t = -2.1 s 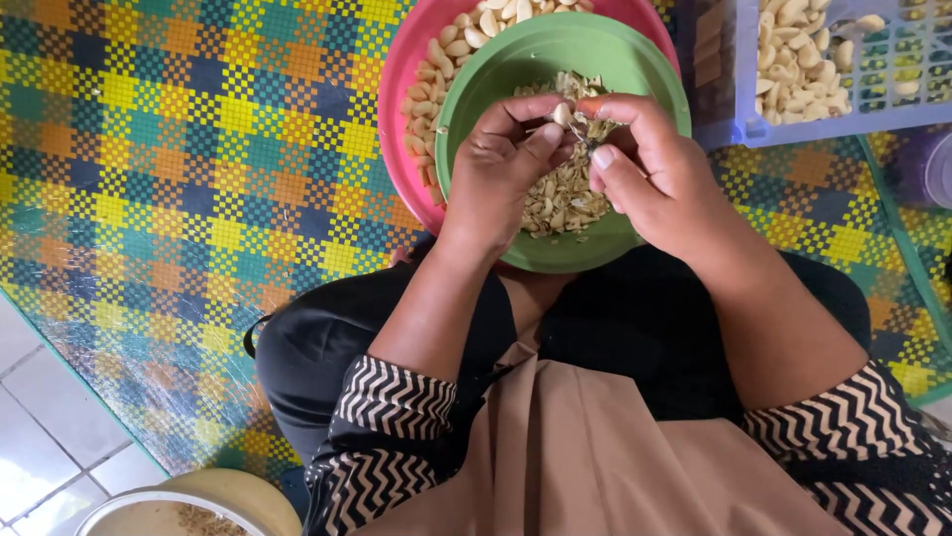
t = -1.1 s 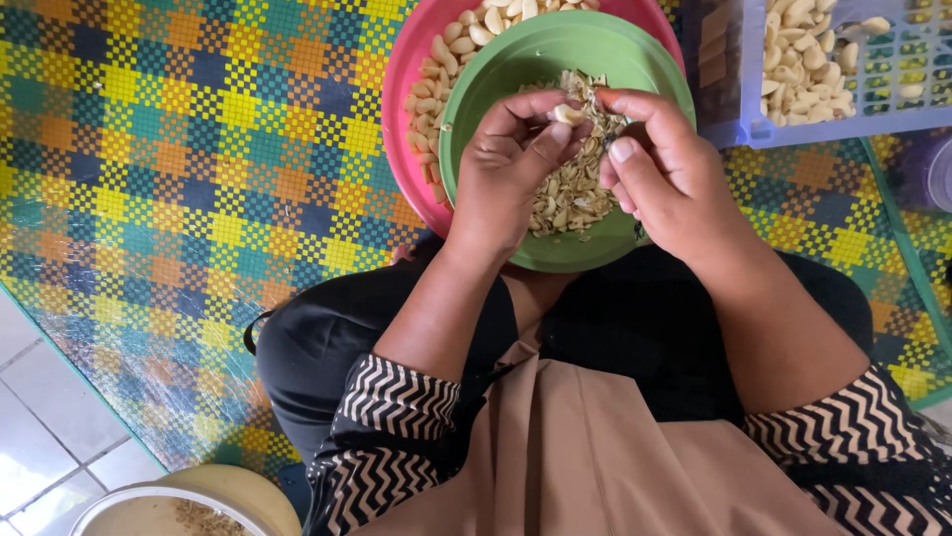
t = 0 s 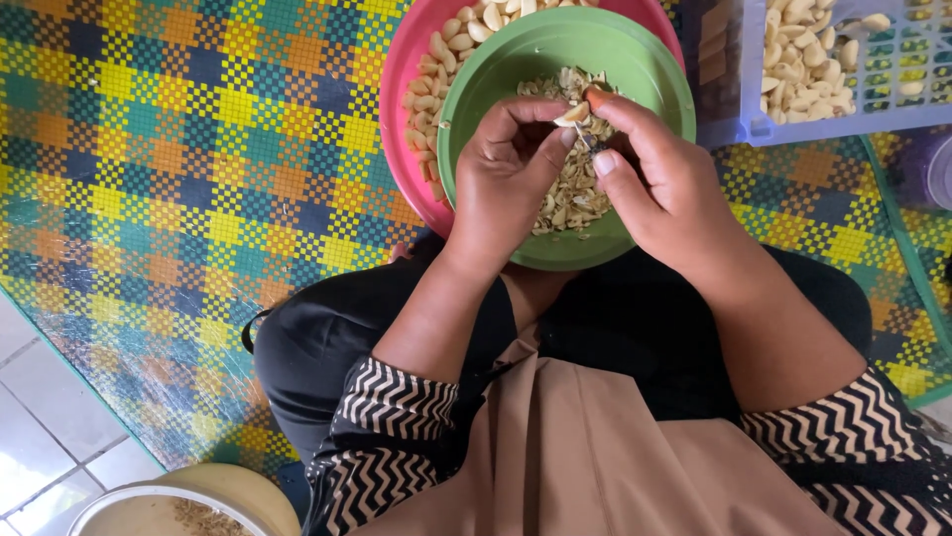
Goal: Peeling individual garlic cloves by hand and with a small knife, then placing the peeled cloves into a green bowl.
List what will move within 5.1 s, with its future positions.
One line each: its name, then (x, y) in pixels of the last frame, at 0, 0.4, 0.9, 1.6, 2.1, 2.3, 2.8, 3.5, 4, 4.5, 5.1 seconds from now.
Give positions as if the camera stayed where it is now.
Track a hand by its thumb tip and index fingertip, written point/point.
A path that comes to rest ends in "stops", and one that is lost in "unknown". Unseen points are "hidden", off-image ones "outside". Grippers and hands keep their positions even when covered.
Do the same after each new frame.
small knife with dark wrapped handle: (598, 149) (602, 145) (604, 143) (604, 137) (612, 145) (617, 149) (616, 121) (623, 109) (590, 139) (586, 148) (594, 153)
left hand: (569, 135)/(562, 113) (574, 137)/(569, 117) (571, 141)/(558, 98) (576, 143)/(556, 97) (565, 131)/(564, 110) (571, 136)/(571, 116) (559, 129)/(562, 115) (559, 127)/(564, 109) (545, 122)/(553, 116) (550, 122)/(559, 100) (556, 129)/(570, 107)
right hand: (603, 159)/(595, 97) (610, 155)/(599, 97) (609, 152)/(599, 92) (613, 145)/(596, 98) (615, 140)/(586, 94) (623, 137)/(600, 112) (619, 129)/(607, 98) (625, 119)/(608, 82) (599, 146)/(586, 98) (597, 154)/(580, 99) (602, 162)/(586, 99)

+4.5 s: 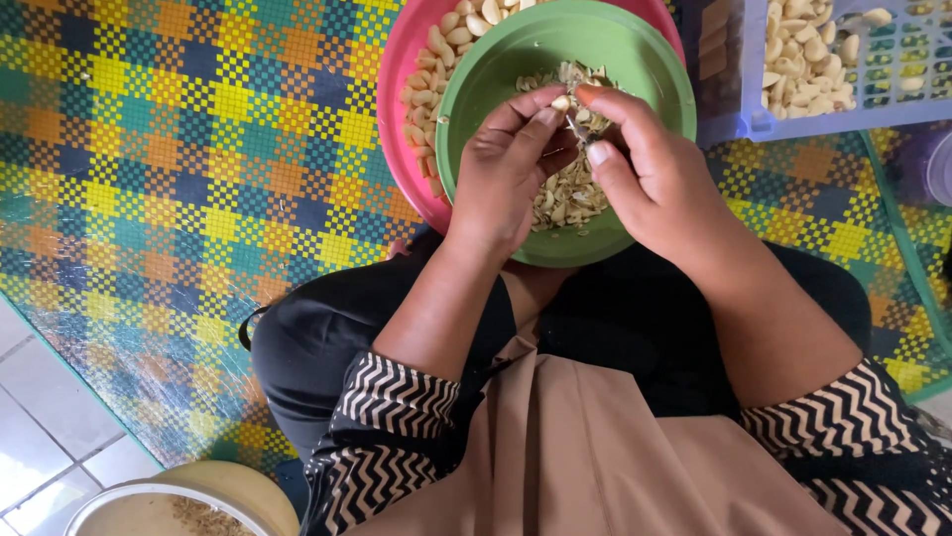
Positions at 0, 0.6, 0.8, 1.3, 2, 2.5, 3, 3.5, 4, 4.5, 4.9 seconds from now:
small knife with dark wrapped handle: (588, 143) (595, 147) (596, 145) (594, 150) (628, 111) (627, 95) (643, 90) (645, 96) (639, 107) (612, 130) (610, 130)
garlic clove: (561, 103) (574, 110) (577, 114) (574, 120) (551, 104) hidden hidden hidden hidden hidden hidden
left hand: (551, 116)/(561, 94) (557, 123)/(571, 101) (561, 130)/(573, 110) (557, 132)/(572, 115) (538, 121)/(551, 101) (469, 101)/(500, 94) (523, 183)/(537, 175) (573, 130)/(576, 99) (580, 122)/(584, 83) (585, 122)/(575, 95) (584, 123)/(581, 99)
right hand: (598, 149)/(581, 93) (604, 156)/(588, 92) (607, 153)/(587, 98) (601, 160)/(587, 105) (634, 108)/(617, 77) (638, 105)/(623, 69) (651, 100)/(638, 61) (655, 99)/(642, 63) (649, 113)/(628, 92) (620, 140)/(604, 92) (619, 139)/(601, 102)

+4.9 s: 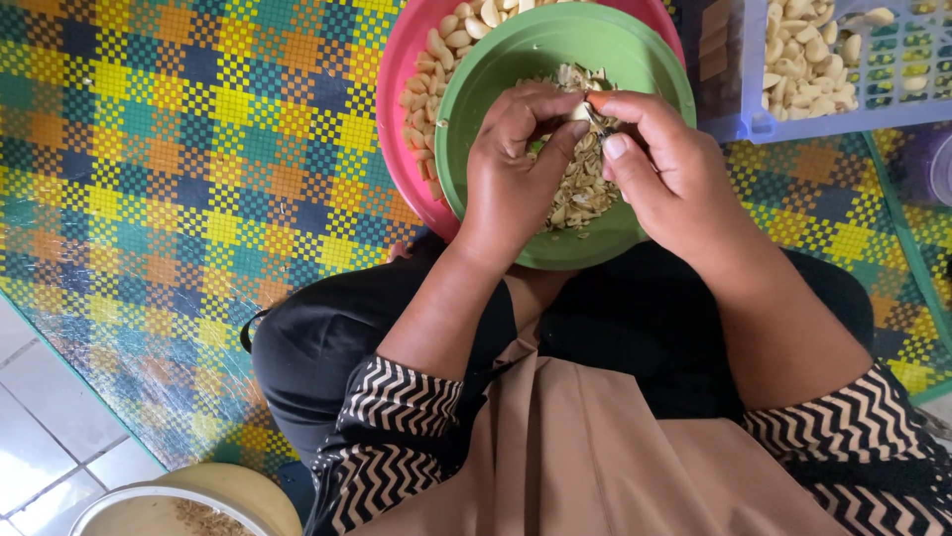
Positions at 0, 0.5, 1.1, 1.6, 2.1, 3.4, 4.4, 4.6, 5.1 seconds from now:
small knife with dark wrapped handle: (605, 134) (627, 119) (600, 143) (600, 145) (606, 137) (617, 101) (620, 115) (613, 122) (625, 113)
left hand: (579, 128)/(576, 103) (570, 120)/(574, 94) (579, 129)/(580, 101) (579, 130)/(577, 103) (575, 127)/(573, 101) (408, 115)/(394, 95) (564, 125)/(574, 91) (561, 122)/(573, 78) (554, 119)/(565, 88)
right hand: (614, 144)/(596, 106) (630, 125)/(603, 92) (609, 152)/(604, 101) (608, 153)/(602, 99) (611, 148)/(596, 105) (629, 111)/(608, 83) (621, 124)/(597, 97) (614, 134)/(591, 104) (630, 123)/(624, 95)

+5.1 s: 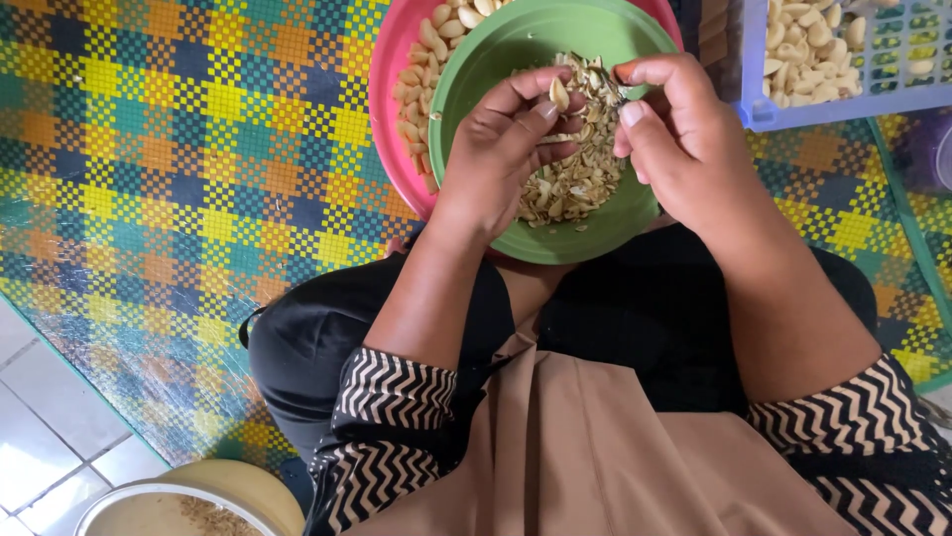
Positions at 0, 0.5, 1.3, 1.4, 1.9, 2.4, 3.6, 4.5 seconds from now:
small knife with dark wrapped handle: (623, 101) (614, 111) (605, 124) (604, 127) (607, 118) (611, 116) (593, 138) (599, 130)
garlic clove: (559, 94) (558, 93) (563, 90) (568, 93) (573, 97) (582, 106) (571, 108) (570, 108)
left hand: (551, 108)/(562, 76) (547, 103)/(566, 78) (553, 108)/(555, 89) (555, 112)/(558, 90) (561, 115)/(563, 93) (579, 124)/(583, 77) (562, 122)/(583, 78) (566, 129)/(576, 79)
right hand: (629, 112)/(622, 82) (618, 121)/(597, 86) (610, 133)/(589, 85) (608, 136)/(587, 85) (612, 126)/(595, 91) (619, 122)/(593, 99) (604, 148)/(588, 97) (611, 139)/(586, 98)

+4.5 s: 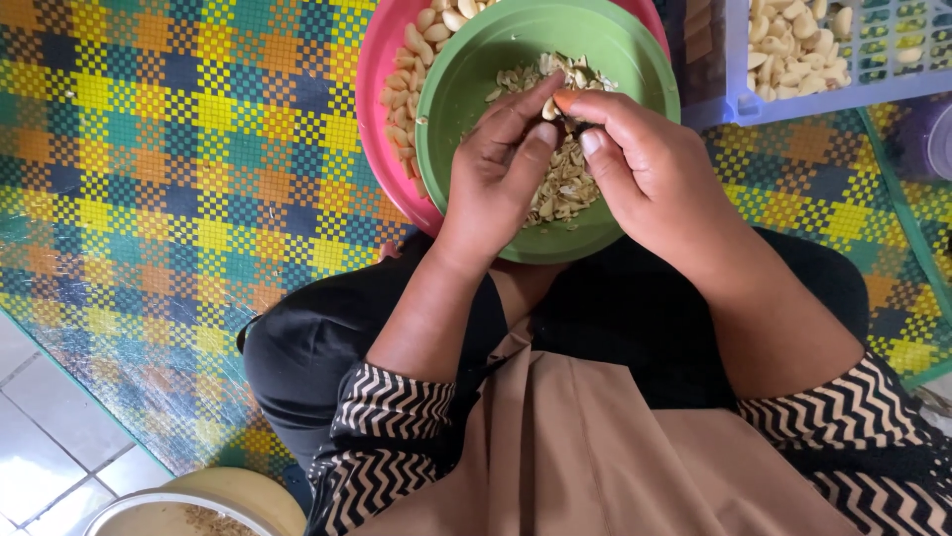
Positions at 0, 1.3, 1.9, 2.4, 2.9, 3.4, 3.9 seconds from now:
small knife with dark wrapped handle: (580, 130) (588, 129) (581, 137) (577, 147) (580, 140) (610, 106) (602, 99)
garlic clove: (550, 109) (554, 108) (546, 104) (549, 104) (555, 107) (559, 111) (508, 96)
left hand: (548, 130)/(555, 79) (552, 128)/(553, 95) (538, 116)/(542, 88) (537, 112)/(550, 79) (543, 118)/(554, 84) (546, 116)/(561, 86) (505, 108)/(507, 72)
right hand: (592, 139)/(565, 98) (598, 140)/(579, 90) (594, 146)/(570, 99) (587, 158)/(566, 97) (589, 150)/(571, 93) (615, 110)/(587, 83) (609, 111)/(586, 75)

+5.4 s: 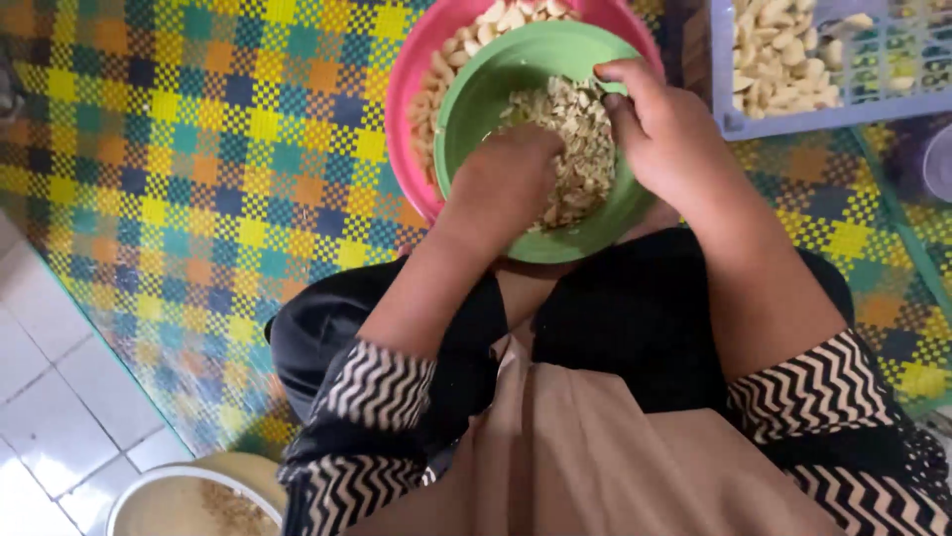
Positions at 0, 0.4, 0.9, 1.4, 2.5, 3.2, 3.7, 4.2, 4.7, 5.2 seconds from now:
small knife with dark wrapped handle: (608, 92) (613, 84) (600, 95) (581, 113) (557, 134) (584, 117) (562, 137) (555, 142) stops
garlic clove: hidden hidden (534, 150) (533, 133) (531, 124) (520, 111) (533, 112) (535, 122) (536, 131) (534, 132)
left hand: (541, 169)/(554, 160) (533, 165)/(556, 144) (529, 154)/(539, 131) (534, 147)/(529, 128) (535, 138)/(522, 120) (516, 122)/(514, 106) (518, 121)/(527, 104) (534, 132)/(532, 109) (538, 143)/(532, 121) (533, 146)/(527, 123)
right hand: (610, 105)/(598, 74) (620, 96)/(606, 65) (611, 109)/(596, 100) (587, 122)/(568, 103) (565, 145)/(546, 112) (587, 131)/(578, 100) (572, 146)/(549, 119) (568, 152)/(552, 125) stops

